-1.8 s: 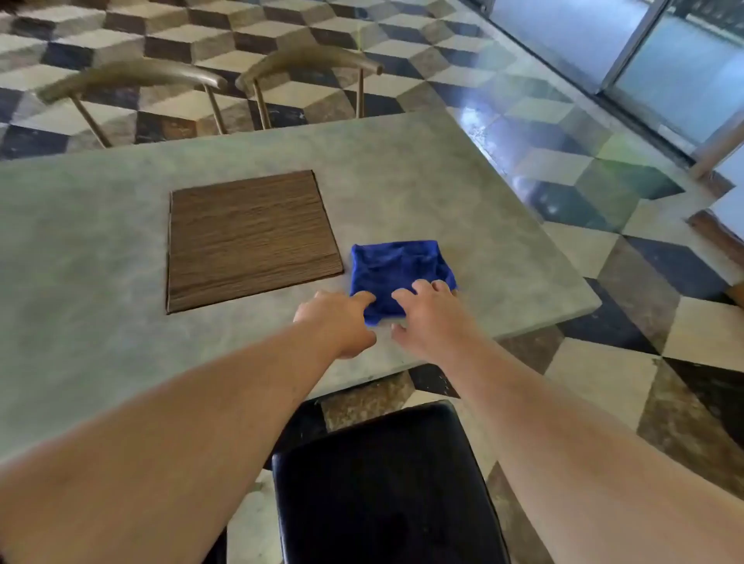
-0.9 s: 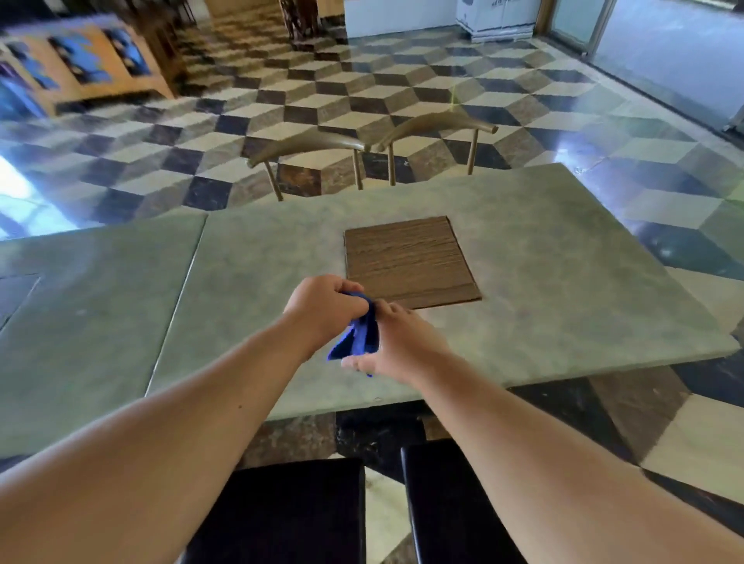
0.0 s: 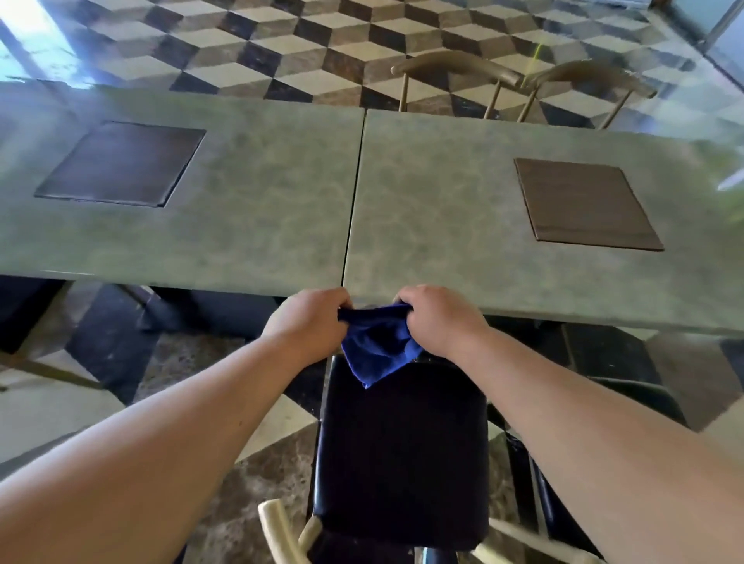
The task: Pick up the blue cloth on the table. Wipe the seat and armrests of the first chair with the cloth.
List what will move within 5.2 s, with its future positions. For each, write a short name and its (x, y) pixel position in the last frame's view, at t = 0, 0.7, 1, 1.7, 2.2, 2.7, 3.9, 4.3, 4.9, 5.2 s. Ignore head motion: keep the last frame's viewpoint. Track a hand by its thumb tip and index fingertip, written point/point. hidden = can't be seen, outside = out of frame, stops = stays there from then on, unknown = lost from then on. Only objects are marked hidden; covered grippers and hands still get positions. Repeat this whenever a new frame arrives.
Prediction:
blue cloth: (377, 341) (356, 376) (352, 372) (356, 434) (366, 428) (383, 398) (410, 485) (428, 402) (438, 490) (448, 424)
left hand: (337, 322)/(348, 314) (348, 425)/(329, 388) (336, 423)/(314, 409) (327, 404)/(324, 415) (330, 400)/(326, 408) (353, 396)/(320, 389) (371, 425)/(353, 402) (373, 426)/(354, 404) (411, 435)/(399, 409) (411, 436)/(398, 410)
right hand: (421, 317)/(399, 316) (367, 389)/(359, 377) (355, 380)/(352, 359) (353, 453)/(345, 441) (366, 441)/(357, 431) (383, 419)/(378, 412) (419, 515)/(408, 499) (435, 412)/(427, 406) (451, 511)/(438, 503) (458, 439)/(448, 434)

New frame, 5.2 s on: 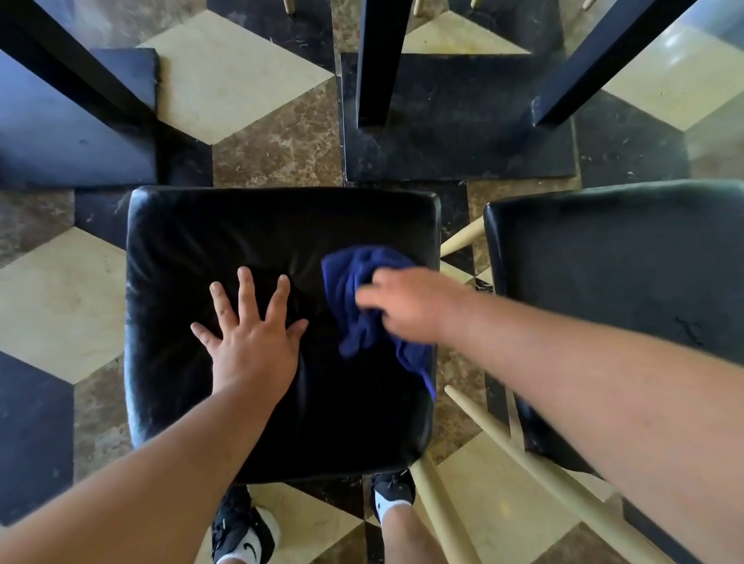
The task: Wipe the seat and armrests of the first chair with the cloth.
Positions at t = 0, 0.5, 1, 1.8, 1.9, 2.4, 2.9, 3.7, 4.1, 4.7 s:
blue cloth: (366, 293) (404, 276) (398, 386) (161, 203) (141, 198) (178, 467) (371, 378) (395, 380) (131, 457) (66, 491)
left hand: (302, 319)/(278, 279) (302, 317)/(279, 275) (304, 318)/(282, 275) (120, 266)/(138, 259) (96, 262)/(122, 270) (176, 310)/(125, 271) (313, 345)/(306, 277) (267, 384)/(264, 313) outside outside
right hand: (385, 316)/(368, 310) (406, 318)/(394, 299) (425, 424)/(417, 422) (164, 204)/(156, 196) (121, 229)/(124, 231) (216, 501)/(223, 506) (401, 386)/(394, 389) (387, 358)/(374, 367) (141, 444)/(108, 416) (46, 536)/outside

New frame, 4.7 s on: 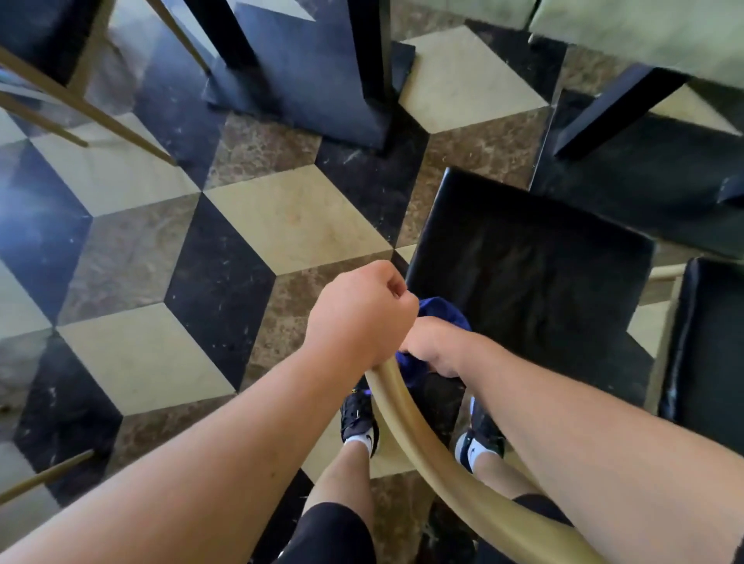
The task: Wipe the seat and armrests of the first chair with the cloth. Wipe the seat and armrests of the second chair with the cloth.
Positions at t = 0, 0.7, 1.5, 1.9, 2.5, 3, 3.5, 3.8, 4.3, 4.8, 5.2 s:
blue cloth: (430, 328) (439, 420) outside outside (390, 397) outside (716, 531) (621, 492) (595, 450) outside outside
left hand: (399, 292)/(399, 296) (371, 311)/(380, 313) outside/(642, 548) (539, 460)/(490, 466) (392, 337)/(396, 329) (536, 476)/(485, 470) (701, 560)/(609, 532) (650, 523)/(586, 521) (571, 389)/(541, 369) outside/(734, 365) (727, 410)/(718, 326)
right hand: (404, 348)/(397, 350) (422, 498)/(412, 460) outside outside/(614, 563) (380, 418)/(399, 395) outside outside (638, 482)/(650, 488) (604, 431)/(604, 435) outside outside

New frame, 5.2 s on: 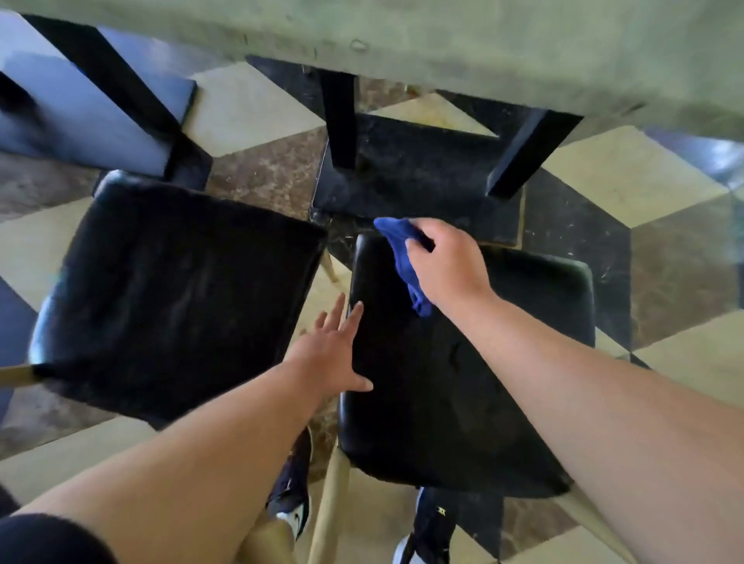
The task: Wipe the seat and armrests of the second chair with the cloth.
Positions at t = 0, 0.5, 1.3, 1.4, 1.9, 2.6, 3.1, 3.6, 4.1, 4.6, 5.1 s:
blue cloth: (407, 256) (405, 304) (474, 250) (482, 255) (454, 394) (511, 264) (492, 379) (533, 279) (557, 375) (477, 312) (399, 366)
left hand: (370, 388)/(359, 298) (374, 377)/(361, 293) (412, 302)/(384, 271) (410, 302)/(382, 273) (407, 304)/(380, 277) (416, 309)/(398, 277) (425, 315)/(417, 282) (426, 313)/(417, 280) (427, 315)/(418, 282) (386, 309)/(402, 285) (349, 329)/(363, 324)
right hand: (415, 235)/(403, 219) (382, 357)/(369, 334) (480, 279)/(465, 267) (480, 272)/(464, 260) (479, 438)/(461, 436) (506, 290)/(497, 284) (507, 440)/(486, 433) (542, 306)/(540, 303) (559, 434)/(546, 428) (455, 297)/(453, 284) (383, 428)/(375, 424)

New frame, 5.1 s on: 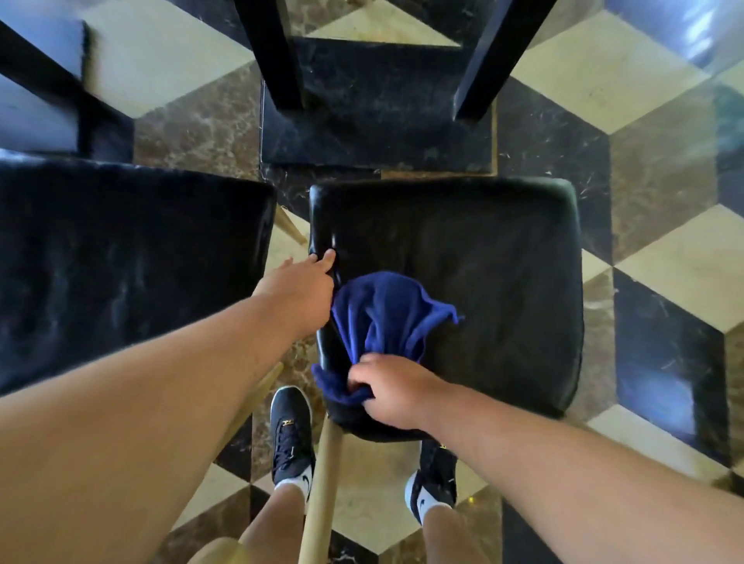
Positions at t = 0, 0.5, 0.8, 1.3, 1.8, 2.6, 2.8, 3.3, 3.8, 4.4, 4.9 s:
blue cloth: (379, 328) (520, 342) (476, 214) (348, 241) (348, 385) outside outside outside outside outside (621, 466)
left hand: (317, 297)/(333, 288) (319, 305)/(330, 274) (325, 295)/(342, 275) (281, 251)/(305, 284) (321, 393)/(310, 403) (253, 439)/(263, 404) (199, 472)/(213, 494) (284, 541)/(275, 532) outside outside (576, 466)/(536, 479)
right hand: (371, 395)/(361, 392) (555, 364)/(551, 372) (435, 221)/(423, 216) (317, 292)/(311, 299) (329, 414)/(322, 401) (269, 549)/outside outside outside outside outside (608, 446)/(650, 471)

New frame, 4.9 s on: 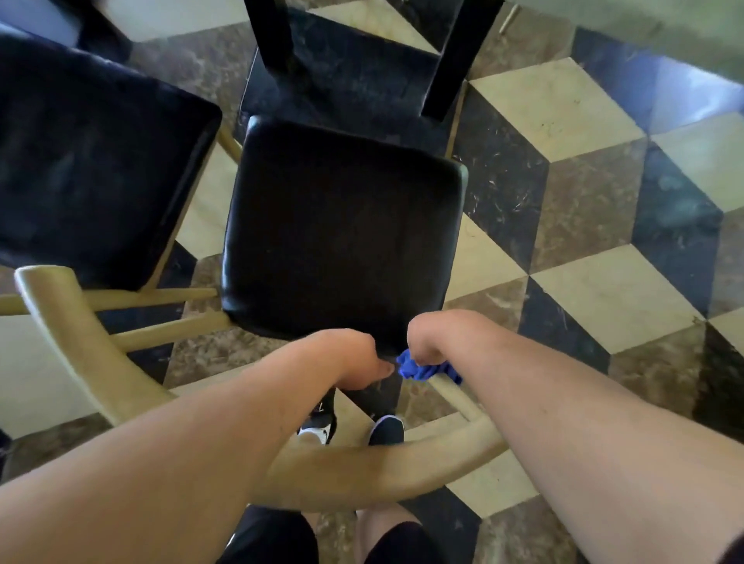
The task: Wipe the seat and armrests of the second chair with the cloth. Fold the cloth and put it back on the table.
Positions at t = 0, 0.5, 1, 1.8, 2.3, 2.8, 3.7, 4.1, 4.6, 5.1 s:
blue cloth: (423, 369) (435, 346) (414, 199) (423, 231) (466, 82) hidden hidden hidden hidden hidden
left hand: (388, 360)/(359, 368) (365, 339)/(351, 312) (375, 244)/(355, 204) (370, 255)/(354, 207) outside/(479, 44) unknown
right hand: (423, 358)/(437, 369) (427, 324)/(428, 329) (430, 226)/(425, 212) (427, 243)/(435, 235) (467, 98)/(525, 122) unknown

